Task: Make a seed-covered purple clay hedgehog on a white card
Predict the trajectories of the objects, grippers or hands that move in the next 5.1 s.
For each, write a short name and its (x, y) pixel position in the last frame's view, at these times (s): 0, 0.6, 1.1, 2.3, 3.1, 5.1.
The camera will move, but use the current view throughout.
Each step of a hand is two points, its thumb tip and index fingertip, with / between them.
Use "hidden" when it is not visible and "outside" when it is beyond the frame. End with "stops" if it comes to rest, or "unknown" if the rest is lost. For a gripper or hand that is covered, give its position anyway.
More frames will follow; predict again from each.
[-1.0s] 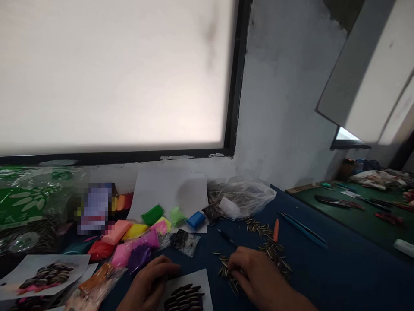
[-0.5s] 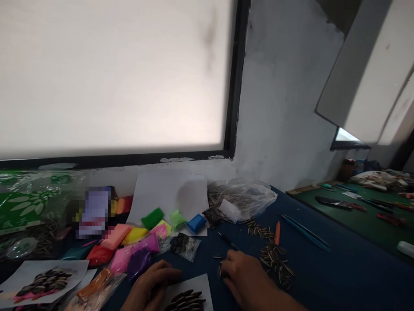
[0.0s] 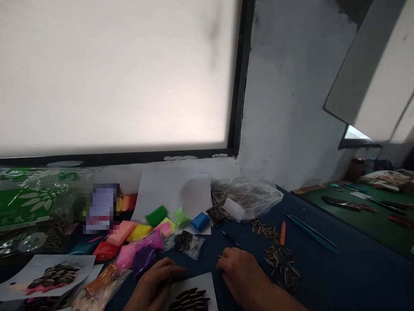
striped sunflower seed: (217, 283) (207, 301) (206, 302) (205, 305) hidden hidden
left hand: (170, 280)/(187, 276) (169, 279)/(186, 276) (170, 278)/(187, 276) (168, 290)/(188, 283) (165, 296)/(187, 291) unknown
right hand: (228, 273)/(221, 278) (218, 303)/(207, 303) (215, 303)/(207, 306) (213, 305)/(207, 310) (211, 303)/(210, 308) (237, 274)/(234, 283)

